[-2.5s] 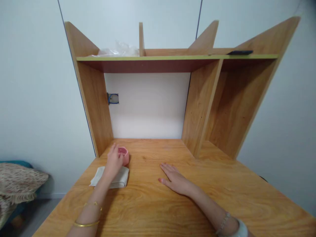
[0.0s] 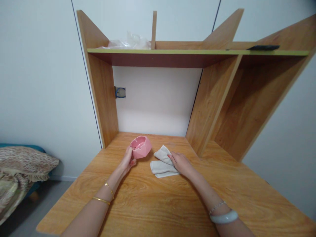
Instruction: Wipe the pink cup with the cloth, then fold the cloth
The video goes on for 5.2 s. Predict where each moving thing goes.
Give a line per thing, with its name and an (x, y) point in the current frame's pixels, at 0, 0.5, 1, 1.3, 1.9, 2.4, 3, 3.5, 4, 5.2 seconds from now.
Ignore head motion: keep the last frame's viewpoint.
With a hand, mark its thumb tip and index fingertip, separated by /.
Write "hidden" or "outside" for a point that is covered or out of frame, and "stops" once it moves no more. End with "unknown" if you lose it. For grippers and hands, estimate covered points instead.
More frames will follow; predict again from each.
pink faceted cup: hidden (141, 149) (139, 149) (140, 150) (141, 150) (151, 157) (152, 161) (154, 161) stops
light grey cloth: (164, 163) (164, 164) (164, 164) (163, 163) (167, 160) (194, 146) (161, 153) (160, 156) (162, 155) (163, 155)
right hand: (168, 156)/(169, 159) (166, 160)/(167, 161) (167, 158)/(168, 160) (168, 158)/(168, 159) (172, 152)/(170, 152) (201, 137)/(202, 132) (161, 155)/(158, 152) (162, 151)/(160, 156) (160, 156)/(167, 145) (162, 157)/(167, 144)

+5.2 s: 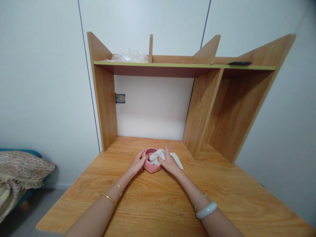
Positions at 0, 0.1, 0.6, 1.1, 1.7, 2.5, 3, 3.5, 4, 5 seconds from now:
left hand: (148, 156)/(149, 150) (149, 157)/(150, 149) (153, 162)/(155, 149) (154, 157)/(146, 147) (157, 162)/(151, 155) (156, 160)/(150, 156) (156, 163)/(151, 154) (156, 162)/(147, 148) (159, 166)/(153, 156) (155, 168)/(151, 155)

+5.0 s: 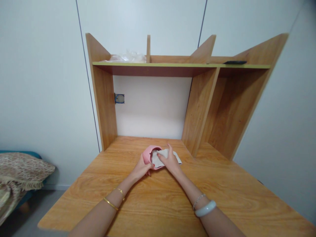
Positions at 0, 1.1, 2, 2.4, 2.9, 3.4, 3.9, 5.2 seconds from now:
left hand: (154, 166)/(150, 154) (152, 166)/(151, 152) (157, 164)/(150, 153) (156, 165)/(151, 151) (156, 162)/(148, 150) (155, 161)/(149, 154) (154, 164)/(146, 148) (152, 165)/(147, 148)

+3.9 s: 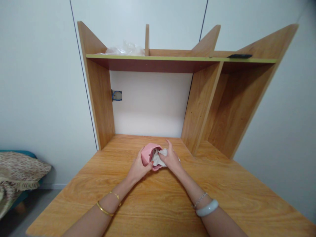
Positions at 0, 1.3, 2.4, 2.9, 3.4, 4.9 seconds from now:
left hand: (152, 163)/(145, 148) (151, 165)/(145, 148) (153, 166)/(147, 149) (150, 160)/(147, 148) (155, 163)/(148, 155) (153, 164)/(154, 158)
right hand: (160, 154)/(166, 140) (160, 155)/(163, 141) (160, 153)/(167, 140) (162, 155)/(165, 142) (157, 156)/(161, 147) (161, 153)/(166, 143)

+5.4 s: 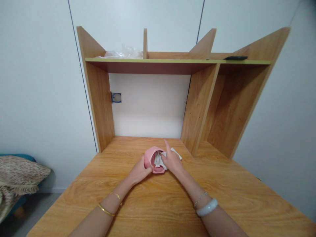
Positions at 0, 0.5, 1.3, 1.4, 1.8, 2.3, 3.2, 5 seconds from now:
pink faceted cup: (155, 159) (151, 157) (138, 151) (137, 151) (141, 148) (152, 152) (179, 153) (180, 152)
light grey cloth: (161, 159) (160, 161) (162, 162) (160, 162) (152, 167) (152, 167) (150, 165) (150, 168)
left hand: (154, 166)/(152, 155) (154, 162)/(148, 156) (135, 150)/(137, 153) (133, 150)/(136, 152) (136, 149)/(139, 152) (149, 157)/(147, 153) (144, 157)/(143, 157) (131, 158)/(133, 156)
right hand: (162, 155)/(165, 141) (160, 156)/(164, 146) (173, 150)/(176, 152) (172, 150)/(175, 150) (161, 150)/(160, 147) (161, 152)/(159, 143) (187, 150)/(184, 149) (172, 167)/(164, 156)

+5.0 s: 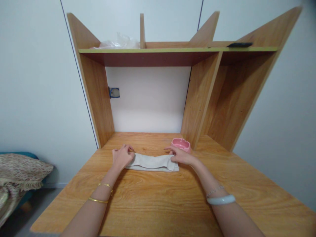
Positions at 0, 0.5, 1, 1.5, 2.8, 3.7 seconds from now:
light grey cloth: (151, 163) (151, 163) (154, 163) (158, 162) (149, 162) (181, 164)
left hand: (131, 153)/(133, 151) (144, 162)/(150, 163) (146, 165)/(153, 165) (138, 156)/(141, 156) (136, 150)/(134, 156) (137, 153)/(136, 158)

